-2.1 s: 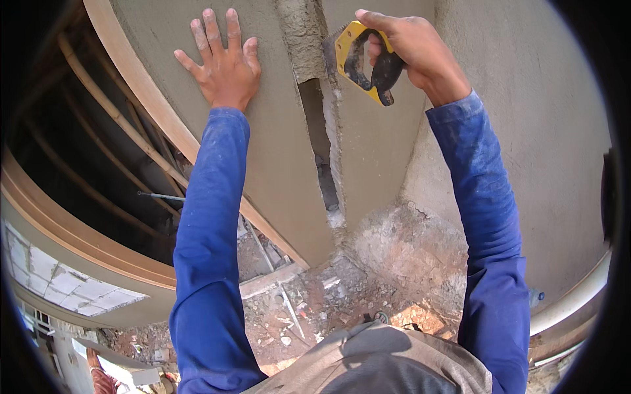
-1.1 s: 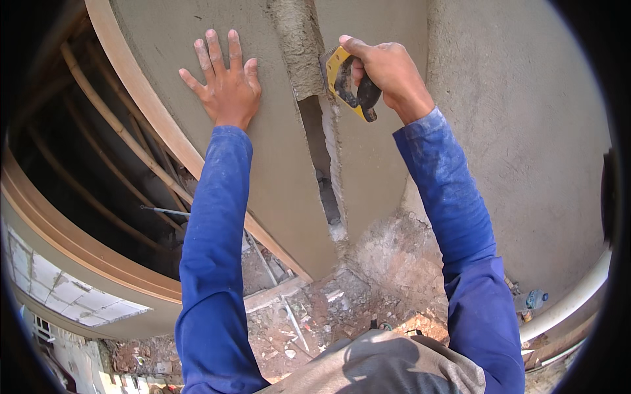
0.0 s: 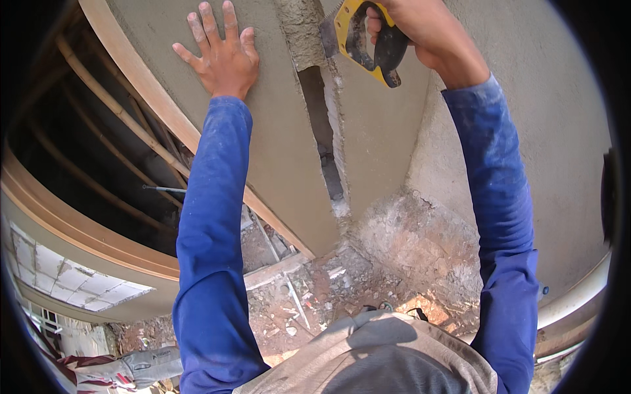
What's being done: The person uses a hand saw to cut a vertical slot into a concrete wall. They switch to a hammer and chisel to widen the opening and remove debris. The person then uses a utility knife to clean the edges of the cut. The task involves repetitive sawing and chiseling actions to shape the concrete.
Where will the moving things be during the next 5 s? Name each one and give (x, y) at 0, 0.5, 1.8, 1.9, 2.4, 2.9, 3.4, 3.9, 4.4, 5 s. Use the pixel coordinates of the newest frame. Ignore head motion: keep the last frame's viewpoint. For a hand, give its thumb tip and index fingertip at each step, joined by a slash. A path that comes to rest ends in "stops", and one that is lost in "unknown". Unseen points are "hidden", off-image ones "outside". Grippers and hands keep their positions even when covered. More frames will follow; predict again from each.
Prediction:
hand saw with yellow and black handle: (343, 30) (387, 85) (316, 102) (316, 102) (312, 60) (321, 73) (283, 59) (303, 53) (287, 55) (290, 53)
left hand: (256, 35)/(237, 5) (249, 32)/(233, 6) (223, 16)/outside (222, 13)/outside (226, 13)/outside (223, 11)/outside (219, 16)/outside unknown
right hand: outside/(378, 16) (425, 76)/(432, 122) (318, 124)/(344, 151) (320, 125)/(345, 153) (316, 63)/(329, 91) (339, 59)/(344, 98) (313, 36)/(327, 66) (333, 25)/(336, 59) (311, 30)/(318, 55) outside/(321, 27)

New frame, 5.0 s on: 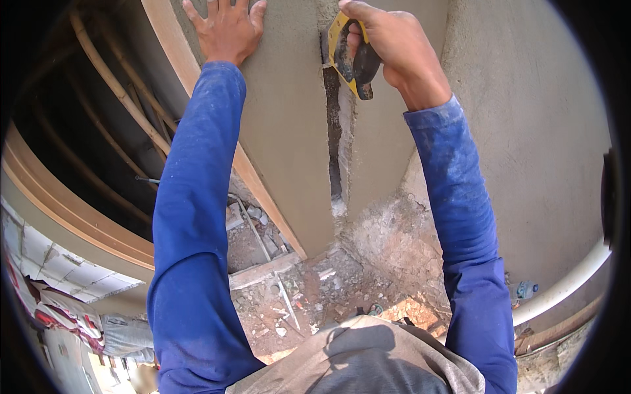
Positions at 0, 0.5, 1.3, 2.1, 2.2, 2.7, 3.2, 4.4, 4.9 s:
hand saw with yellow and black handle: (336, 46) (344, 41) (424, 195) (450, 200) (439, 185) (421, 154) (431, 154) (438, 161) (437, 160)
right hand: (365, 3)/(364, 29) (374, 2)/(368, 28) (486, 225)/(468, 242) (465, 203)/(465, 208) (455, 188)/(455, 185) (435, 133)/(430, 118) (445, 145)/(447, 127) (461, 165)/(470, 151) (479, 264)/(480, 267)

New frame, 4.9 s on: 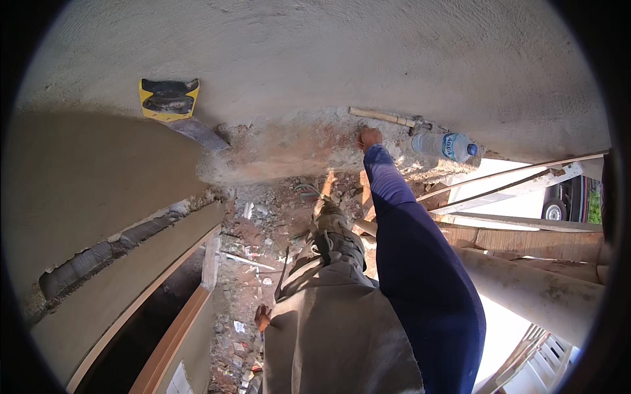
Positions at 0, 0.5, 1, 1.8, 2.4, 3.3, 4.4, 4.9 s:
hammer with wooden handle: (389, 118) (386, 114) (365, 112) (268, 310) (141, 388) (61, 317) (114, 333) (197, 299)
ribbed steel rebar chisel: hidden hidden hidden (258, 221) (127, 344) hidden hidden hidden
left hand: (261, 303)/(260, 308) (282, 313)/(278, 316) (287, 295)/(284, 301) (251, 225)/(259, 216) (129, 335)/(132, 329) unknown
right hand: (368, 125)/(372, 126) (403, 106)/(399, 110) (363, 105)/(369, 106) (257, 217)/(256, 214) (149, 294)/(139, 273) (68, 303)/(61, 281) (125, 266)/(134, 248) (238, 217)/(243, 206)

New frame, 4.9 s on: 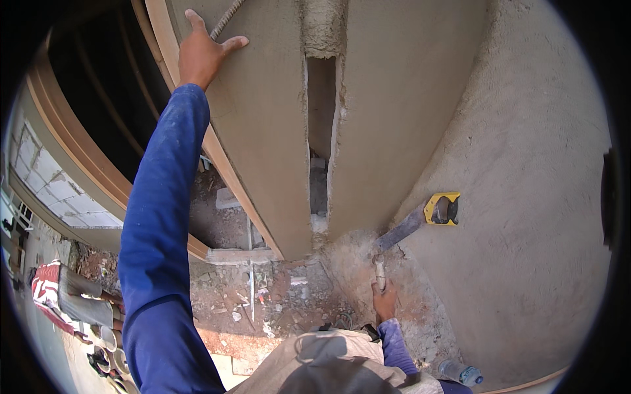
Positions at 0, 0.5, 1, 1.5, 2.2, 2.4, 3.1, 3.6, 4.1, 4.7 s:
hammer with wooden handle: (381, 277) (347, 135) (335, 84) (336, 81) (383, 306) (400, 323) (433, 307) (425, 323) (421, 320) (434, 327)
ribbed steel rebar chisel: (223, 22) (233, 14) (230, 14) (231, 13) (245, 75) (276, 211) (270, 312) (287, 324) (296, 314) (376, 285)
left hand: (247, 41)/(187, 17) (247, 41)/(188, 16) (244, 40)/(184, 14) (245, 42)/(185, 17) (253, 88)/(210, 66) (281, 221)/(271, 220) (263, 318)/(263, 326) (284, 338)/(278, 340) (284, 324)/(281, 329) (371, 298)/(367, 300)
right hand: (373, 281)/(379, 281) (340, 139)/(341, 142) (324, 90)/(334, 93) (326, 93)/(338, 95) (379, 308)/(385, 309) (395, 327)/(400, 326) (430, 310)/(433, 304) (426, 321)/(432, 322) (414, 320)/(421, 315) (429, 330)/(439, 325)

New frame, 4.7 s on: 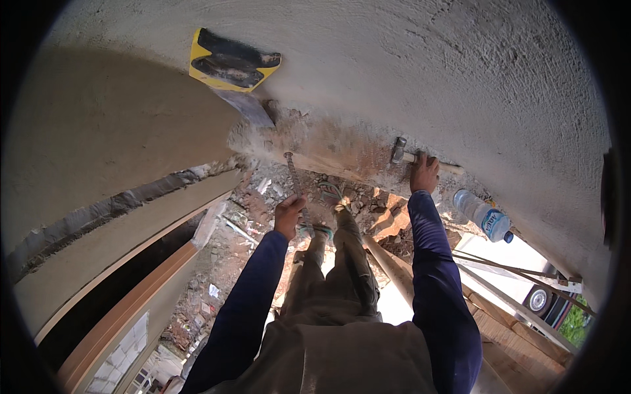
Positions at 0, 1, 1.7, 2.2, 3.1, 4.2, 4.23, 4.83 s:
hand saw with yellow and black handle: (229, 87) (229, 87) (234, 96) (262, 208) (168, 333) (175, 344) (175, 345) (197, 383)
hammer with wooden handle: (418, 160) (432, 168) stops
ribbed steel rebar chisel: (295, 181) (345, 144) (345, 144) hidden hidden hidden hidden hidden
left hand: (305, 197)/(306, 195) (344, 136)/(344, 138) (302, 138)/(313, 138) (194, 221)/(196, 211) (130, 365)/(123, 354) (133, 384)/(127, 373) (132, 383)/(126, 372) (120, 367)/(112, 359)
right hand: (415, 166)/(424, 154) (335, 116)/(339, 102) (271, 83)/(272, 48) (387, 230)/(398, 204) (297, 342)/(293, 318) (325, 353)/(318, 331) (325, 355)/(318, 333) outside/(329, 393)

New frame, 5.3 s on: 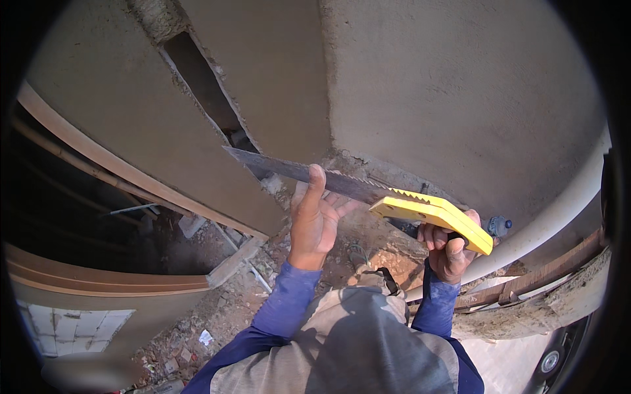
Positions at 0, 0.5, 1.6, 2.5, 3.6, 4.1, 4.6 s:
hand saw with yellow and black handle: (370, 194) (341, 178) (187, 49) (189, 40) (181, 40) (180, 35) (186, 32)
left hand: (314, 170)/(323, 167) (335, 182)/(328, 167) unknown
right hand: (458, 247)/(453, 223) (426, 219)/(421, 209) (212, 43)/(215, 46) (215, 32)/(220, 34) (209, 30)/(214, 38) (208, 20)/(212, 27) (213, 16)/(219, 22)

